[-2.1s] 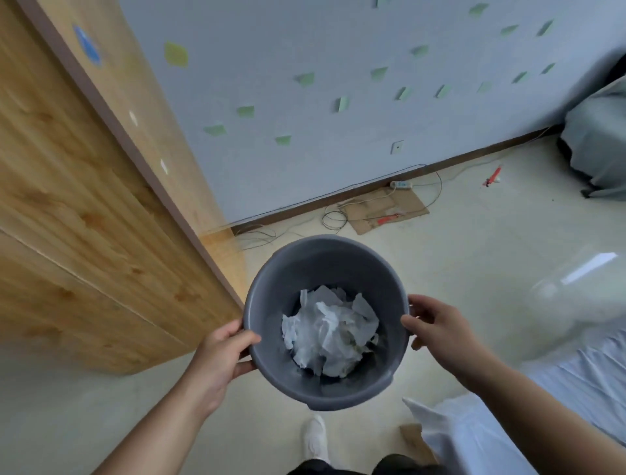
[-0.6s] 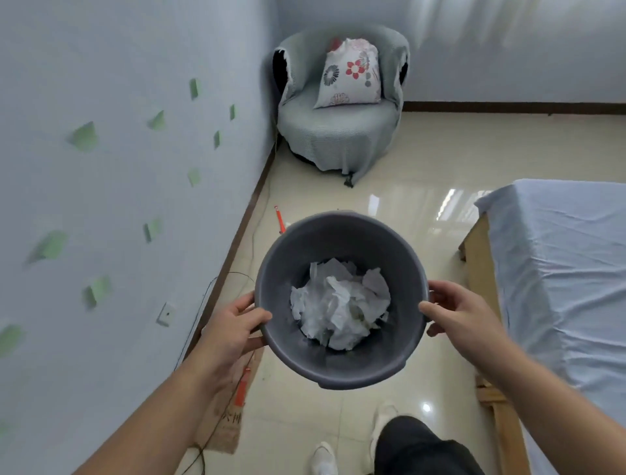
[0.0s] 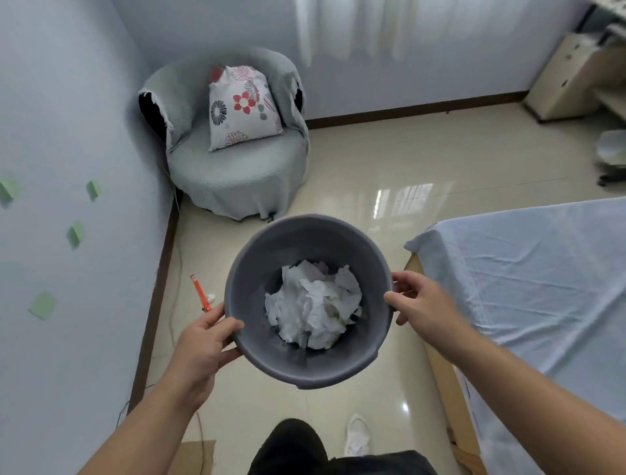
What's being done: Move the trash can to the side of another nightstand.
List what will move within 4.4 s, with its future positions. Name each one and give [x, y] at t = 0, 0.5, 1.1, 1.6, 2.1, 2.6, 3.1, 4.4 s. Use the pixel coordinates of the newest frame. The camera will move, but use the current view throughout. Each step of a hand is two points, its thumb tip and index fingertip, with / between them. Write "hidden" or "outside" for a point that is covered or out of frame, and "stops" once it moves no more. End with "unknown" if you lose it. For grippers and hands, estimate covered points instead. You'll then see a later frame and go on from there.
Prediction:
gray plastic trash can: [309, 301] [307, 160] [371, 89] [433, 59] [525, 49] outside outside outside
left hand: [241, 324]/[245, 301] [260, 168]/[269, 150] [332, 89]/[338, 80] [400, 50]/[409, 44] [498, 33]/[512, 30] [604, 22]/[621, 20] outside outside
right hand: [386, 294]/[379, 280] [356, 169]/[356, 152] [412, 102]/[414, 90] [466, 74]/[473, 68] [544, 74]/[562, 59] outside outside outside

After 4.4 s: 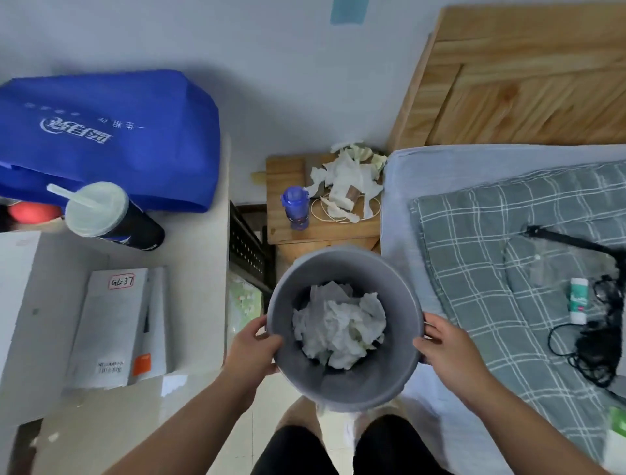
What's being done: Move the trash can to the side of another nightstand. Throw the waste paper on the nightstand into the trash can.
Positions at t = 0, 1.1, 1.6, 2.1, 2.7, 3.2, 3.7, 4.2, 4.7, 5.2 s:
gray plastic trash can: [345, 328] [326, 286] [332, 282] stops
twisted white tissue strip: [339, 212] [339, 212] [339, 212] [339, 212] [340, 210] [332, 252] [314, 280] hidden hidden hidden
long white tissue piece: [368, 203] [368, 203] [368, 203] [368, 203] [365, 202] [358, 245] [327, 268] hidden hidden hidden
left hand: [277, 348]/[284, 320] [297, 301]/[299, 292] [305, 288]/[307, 283] [342, 226]/[344, 223] [331, 203]/[331, 203] [323, 245]/[328, 249] [314, 279]/[312, 277] [339, 224]/[342, 223] [328, 173]/[319, 168] [329, 175]/[332, 183]
right hand: [418, 345]/[404, 318] [356, 295]/[353, 283] [359, 279]/[352, 275] [383, 229]/[380, 224] [365, 201]/[366, 201] [361, 240]/[358, 249] [344, 274]/[347, 286] [367, 211]/[364, 217] [362, 184]/[373, 176] [369, 180]/[366, 186]

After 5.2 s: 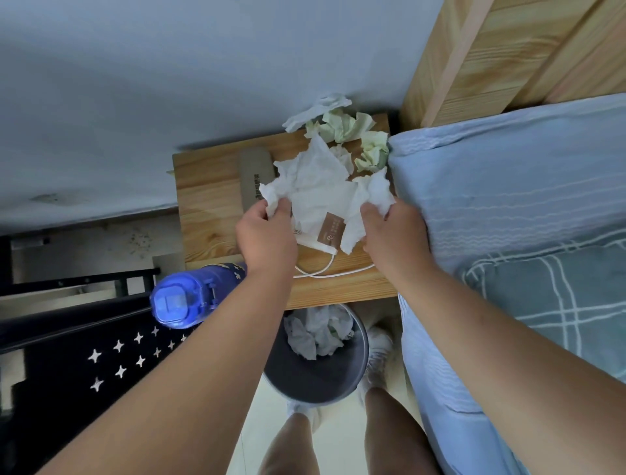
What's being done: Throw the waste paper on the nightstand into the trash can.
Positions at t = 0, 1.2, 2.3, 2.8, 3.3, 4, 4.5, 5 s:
curled white tissue: [275, 192] [289, 349] hidden hidden hidden hidden hidden hidden
pointed white tissue scrap: [367, 201] [316, 334] hidden hidden hidden hidden hidden hidden
wide white tissue sheet: [313, 166] [313, 166] [313, 157] [319, 140] [310, 297] [296, 340] hidden hidden
crumpled pale green paper ball: [373, 151] [373, 151] [367, 153] [358, 154] [364, 297] [339, 325] stops
left hand: [281, 198]/[289, 215] [287, 356]/[285, 352] [326, 167]/[309, 153] [311, 155]/[326, 168] [307, 312]/[318, 321] [291, 373]/[293, 363] [297, 273]/[306, 283] [280, 182]/[282, 169]
right hand: [367, 203]/[360, 215] [331, 349]/[327, 351] [356, 162]/[375, 142] [346, 159]/[354, 154] [345, 313]/[352, 318] [333, 359]/[338, 348] [349, 249]/[343, 249] [350, 153]/[349, 145]

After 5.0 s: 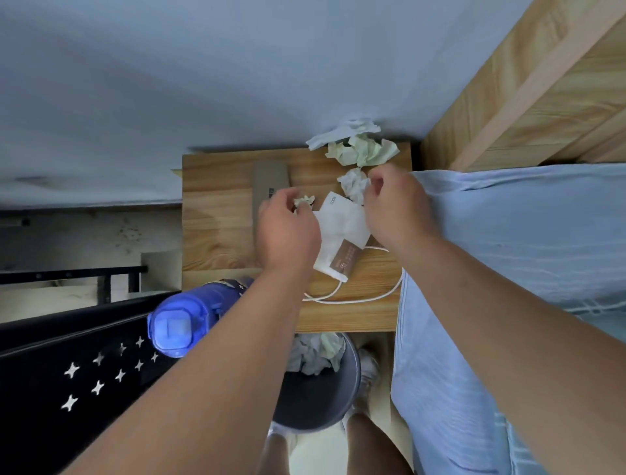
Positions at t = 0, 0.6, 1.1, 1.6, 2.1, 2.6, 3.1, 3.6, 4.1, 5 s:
small pale green paper scrap: [304, 202] [307, 202] [306, 197] [345, 289] [294, 390] hidden hidden hidden hidden hidden
small white tissue wad: [354, 184] [341, 183] [339, 179] [361, 234] [328, 382] [299, 350] hidden hidden hidden hidden
folded white tissue: [341, 132] [341, 132] [341, 132] [341, 132] [341, 132] [341, 132] [341, 132] [339, 134] [349, 136] [311, 347]
large crumpled pale green paper: [362, 151] [362, 151] [362, 151] [362, 151] [362, 151] [362, 151] [362, 151] [357, 152] [355, 161] [349, 349]
left hand: [298, 201]/[300, 187] [305, 206]/[304, 198] [302, 190]/[303, 196] [333, 279]/[330, 291] [274, 391]/[277, 393] [275, 386]/[281, 390] [324, 265]/[341, 278] [325, 147]/[308, 125] [325, 166]/[334, 178] [292, 396]/[296, 422]
right hand: [374, 180]/[372, 171] [356, 192]/[361, 198] [348, 183]/[351, 192] [371, 251]/[373, 264] [336, 395]/[336, 404] [331, 372]/[333, 396] [369, 246]/[369, 270] [358, 151]/[382, 135] [363, 167]/[381, 156] [342, 389]/[350, 391]

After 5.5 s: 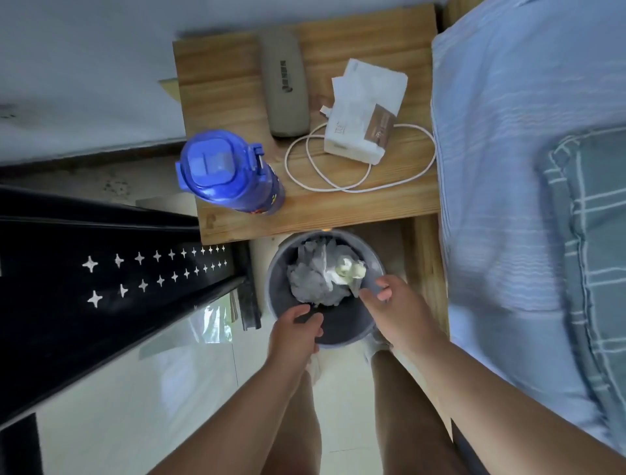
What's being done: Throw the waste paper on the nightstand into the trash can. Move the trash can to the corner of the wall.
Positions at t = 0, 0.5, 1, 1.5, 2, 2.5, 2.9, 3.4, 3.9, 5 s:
gray plastic trash can: [326, 288] [327, 290] [331, 301] outside hidden hidden hidden hidden hidden hidden
left hand: [318, 313]/[310, 305] [284, 294]/[276, 287] [275, 318]/[277, 297] outside unknown
right hand: [363, 287]/[374, 279] [377, 289]/[383, 282] [384, 301]/[382, 305] outside unknown

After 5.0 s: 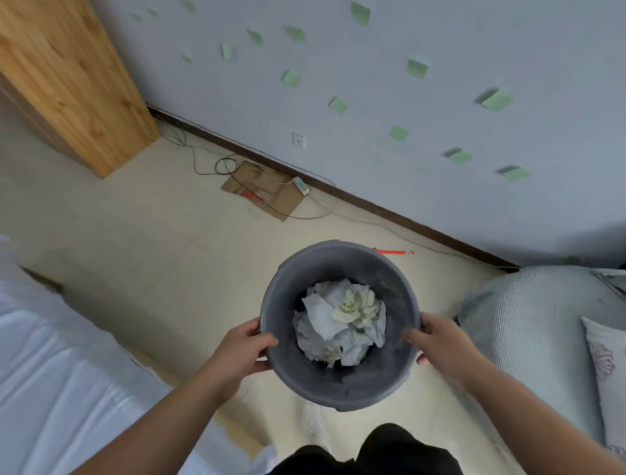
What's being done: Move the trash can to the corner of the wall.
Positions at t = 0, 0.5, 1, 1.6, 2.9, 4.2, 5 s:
gray plastic trash can: [340, 325] [265, 212] [146, 172] [18, 125] outside outside outside
left hand: [271, 346]/[283, 333] [219, 238]/[225, 224] [114, 209]/[112, 199] outside outside outside outside
right hand: [407, 333]/[399, 332] [312, 206]/[305, 206] [187, 152]/[183, 154] [62, 107]/[59, 110] outside outside outside

